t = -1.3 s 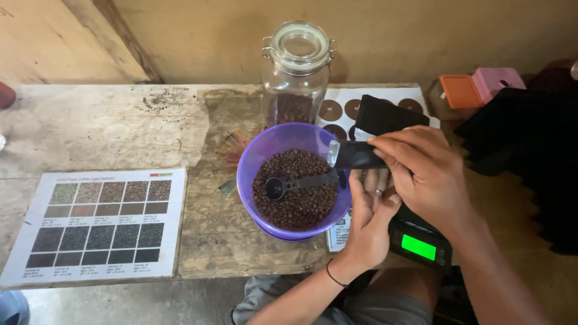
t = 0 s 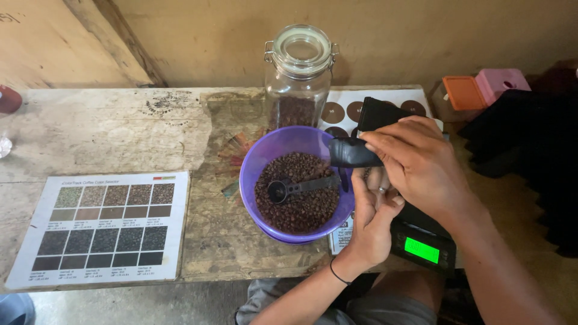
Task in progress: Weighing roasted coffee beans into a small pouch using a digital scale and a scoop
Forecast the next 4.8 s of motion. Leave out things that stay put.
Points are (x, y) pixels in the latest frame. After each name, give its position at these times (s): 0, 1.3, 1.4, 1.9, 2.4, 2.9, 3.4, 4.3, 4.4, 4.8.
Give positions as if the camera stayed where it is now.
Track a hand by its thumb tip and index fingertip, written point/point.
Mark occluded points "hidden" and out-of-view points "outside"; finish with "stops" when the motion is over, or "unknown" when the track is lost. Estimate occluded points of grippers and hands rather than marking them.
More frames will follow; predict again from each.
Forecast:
small black pouch: (361, 153) (482, 192) (483, 194) (473, 197) (450, 194) (450, 194) (458, 193) (408, 159) (390, 153) (356, 151)
left hand: (398, 197)/(381, 162) (469, 174)/(481, 172) (472, 178)/(483, 176) (462, 181)/(474, 177) (412, 176)/(417, 165) (411, 176)/(418, 166) (432, 181)/(443, 163) (421, 215)/(379, 162) (412, 216)/(368, 163) (403, 216)/(354, 167)
right hand: (372, 144)/(363, 138) (512, 189)/(514, 188) (516, 192)/(517, 191) (501, 201)/(506, 197) (490, 202)/(490, 197) (489, 206)/(491, 200) (509, 203)/(513, 195) (439, 143)/(431, 139) (419, 138)/(410, 133) (372, 139)/(361, 133)

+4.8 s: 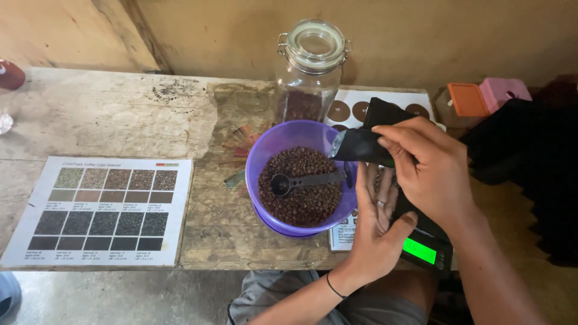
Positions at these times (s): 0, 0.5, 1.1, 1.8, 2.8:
small black pouch: (367, 148) (364, 152) (368, 152) (370, 148) (441, 175)
left hand: (409, 215)/(362, 164) (416, 219)/(366, 162) (421, 217)/(370, 159) (419, 216)/(367, 159) (432, 192)/(422, 160)
right hand: (385, 136)/(375, 129) (373, 141)/(364, 133) (375, 142)/(367, 132) (379, 136)/(372, 128) (477, 163)/(481, 156)

